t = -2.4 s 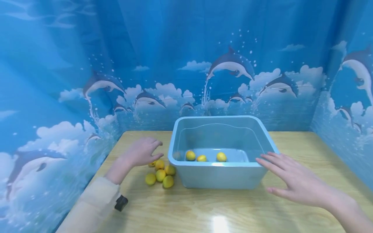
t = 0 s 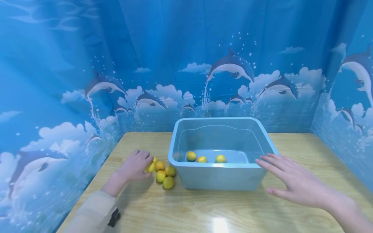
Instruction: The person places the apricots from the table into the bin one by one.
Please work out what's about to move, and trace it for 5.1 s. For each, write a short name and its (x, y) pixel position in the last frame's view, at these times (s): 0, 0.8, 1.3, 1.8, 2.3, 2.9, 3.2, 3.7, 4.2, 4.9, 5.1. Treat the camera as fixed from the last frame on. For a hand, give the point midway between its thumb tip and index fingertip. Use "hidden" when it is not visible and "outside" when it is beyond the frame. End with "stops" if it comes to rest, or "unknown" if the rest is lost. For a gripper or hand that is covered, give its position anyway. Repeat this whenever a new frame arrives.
yellow apricot: (150, 167) (153, 146) (158, 133) (163, 122) (170, 112) (179, 107) (185, 106) (192, 109) (205, 156) stops
left hand: (150, 169) (153, 149) (157, 136) (162, 124) (169, 114) (177, 109) (183, 109) (191, 111) (188, 113) (166, 125) (162, 131)

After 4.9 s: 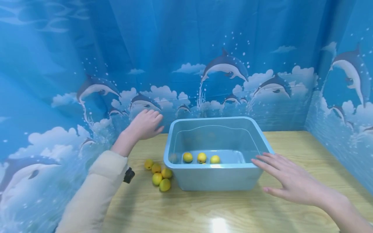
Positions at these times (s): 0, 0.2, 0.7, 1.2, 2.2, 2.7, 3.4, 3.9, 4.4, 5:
yellow-orange apricot: (149, 164) (149, 164) (149, 164) (149, 164) (148, 164) (146, 159) (147, 145) (149, 137) (157, 131) (167, 125)
left hand: (160, 126) (157, 133) (151, 150) (148, 161) (148, 166) (146, 162) (147, 148) (149, 140) (156, 134) (167, 128)

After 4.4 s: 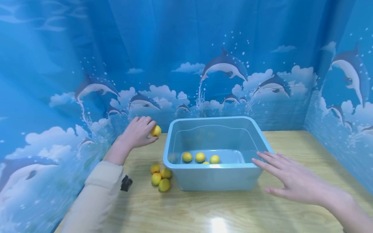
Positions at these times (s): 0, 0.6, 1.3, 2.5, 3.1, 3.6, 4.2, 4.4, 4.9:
yellow-orange apricot: (156, 131) (166, 125) (178, 113) (196, 117) (203, 158) stops
left hand: (155, 134) (166, 127) (177, 116) (194, 114) (186, 116) (168, 121) (156, 131) (152, 137) (152, 154)

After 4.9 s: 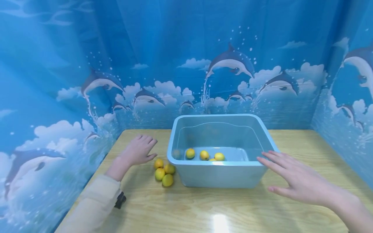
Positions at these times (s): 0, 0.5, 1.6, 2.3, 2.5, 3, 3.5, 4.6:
orange apricot: (159, 164) (159, 164) (159, 164) (153, 157) (152, 155) (151, 147) (152, 138) (169, 116)
left hand: (156, 150) (154, 160) (159, 166) (154, 160) (153, 157) (152, 149) (152, 141) (168, 118)

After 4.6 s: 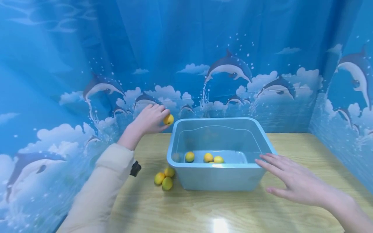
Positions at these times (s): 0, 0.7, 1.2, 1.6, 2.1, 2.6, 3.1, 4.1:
orange apricot: (168, 119) (186, 113) (195, 114) (201, 115) (207, 150) stops
left hand: (167, 121) (185, 116) (195, 116) (201, 117) (200, 113) (186, 120) (169, 132) (158, 166)

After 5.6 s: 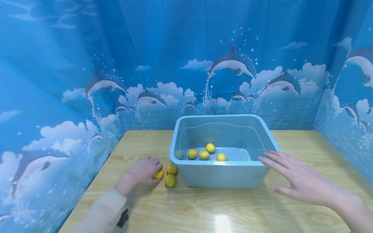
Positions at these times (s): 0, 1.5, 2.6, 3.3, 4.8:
yellow-orange apricot: (159, 173) (161, 139) (174, 120) (185, 116) (200, 152)
left hand: (159, 175) (161, 143) (174, 123) (185, 120) (194, 115)

